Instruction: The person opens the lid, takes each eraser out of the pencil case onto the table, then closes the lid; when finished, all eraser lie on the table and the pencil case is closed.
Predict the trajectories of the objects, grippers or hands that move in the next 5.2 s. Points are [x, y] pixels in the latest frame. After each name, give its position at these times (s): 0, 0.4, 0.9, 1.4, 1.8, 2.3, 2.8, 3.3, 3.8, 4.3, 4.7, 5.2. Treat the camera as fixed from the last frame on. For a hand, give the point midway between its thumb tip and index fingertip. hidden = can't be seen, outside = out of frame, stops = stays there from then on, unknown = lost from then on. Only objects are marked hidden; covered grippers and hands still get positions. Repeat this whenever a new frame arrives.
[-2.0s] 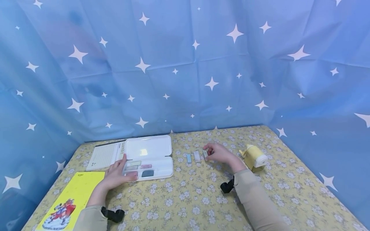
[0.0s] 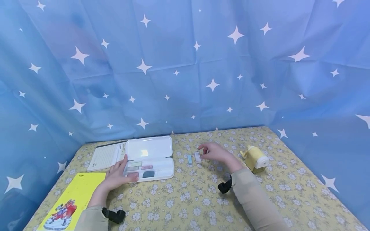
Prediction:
slim lilac-pink eraser: [147, 167] [147, 167] [147, 167] [147, 167] [147, 167] [146, 167] [146, 166] [150, 162] [158, 162] [172, 162] [189, 156] [204, 152]
right hand: [203, 153] [187, 151] [165, 156] [154, 162] [153, 164] [150, 166] [151, 167] [153, 163] [160, 162] [176, 161] [193, 156] [208, 152]

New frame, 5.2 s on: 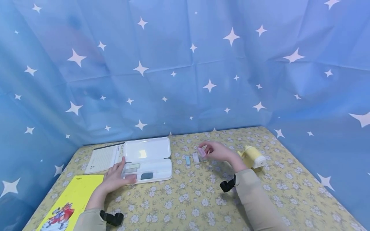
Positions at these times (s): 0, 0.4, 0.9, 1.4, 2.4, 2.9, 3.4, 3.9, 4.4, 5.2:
slim lilac-pink eraser: [202, 152] [207, 151] [211, 154] stops
right hand: [205, 152] [211, 152] [216, 155] [216, 156] [216, 156] [215, 153] [204, 149] [173, 156] [155, 164] [150, 175]

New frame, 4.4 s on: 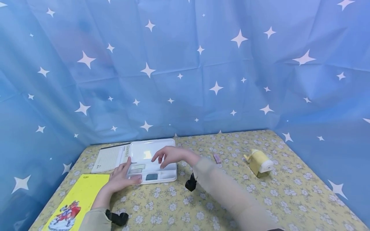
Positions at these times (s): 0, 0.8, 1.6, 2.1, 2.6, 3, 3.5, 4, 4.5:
dark teal eraser: [151, 176] [151, 176] [151, 177] [149, 176] [150, 171] [152, 167] [163, 165] [178, 163] [189, 167]
right hand: [161, 165] [155, 176] [156, 178] [154, 177] [154, 172] [156, 169] [166, 165] [180, 164] [192, 168]

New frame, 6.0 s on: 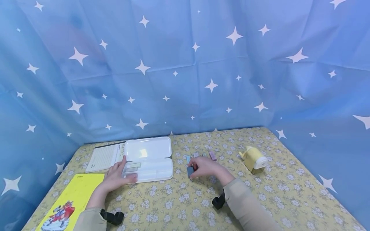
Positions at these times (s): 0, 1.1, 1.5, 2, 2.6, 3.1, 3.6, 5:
right hand: [193, 172] [193, 172] [187, 165] [162, 162] [143, 170] [136, 175] [134, 177] [139, 171]

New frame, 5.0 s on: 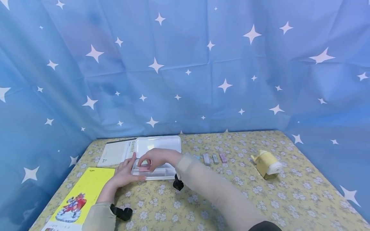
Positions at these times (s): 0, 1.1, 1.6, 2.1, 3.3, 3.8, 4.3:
wide coral-pink eraser: [144, 169] [170, 162] [185, 164] [199, 165] [209, 171] stops
right hand: [148, 169] [172, 163] [187, 164] [202, 166] [214, 173] stops

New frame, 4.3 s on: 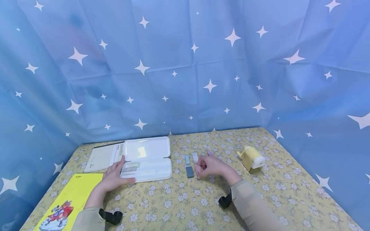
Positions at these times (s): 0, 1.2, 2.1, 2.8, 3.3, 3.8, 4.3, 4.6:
right hand: [202, 172] [196, 160] [152, 159] [141, 164] [140, 165] [139, 165] [139, 165] [142, 164]

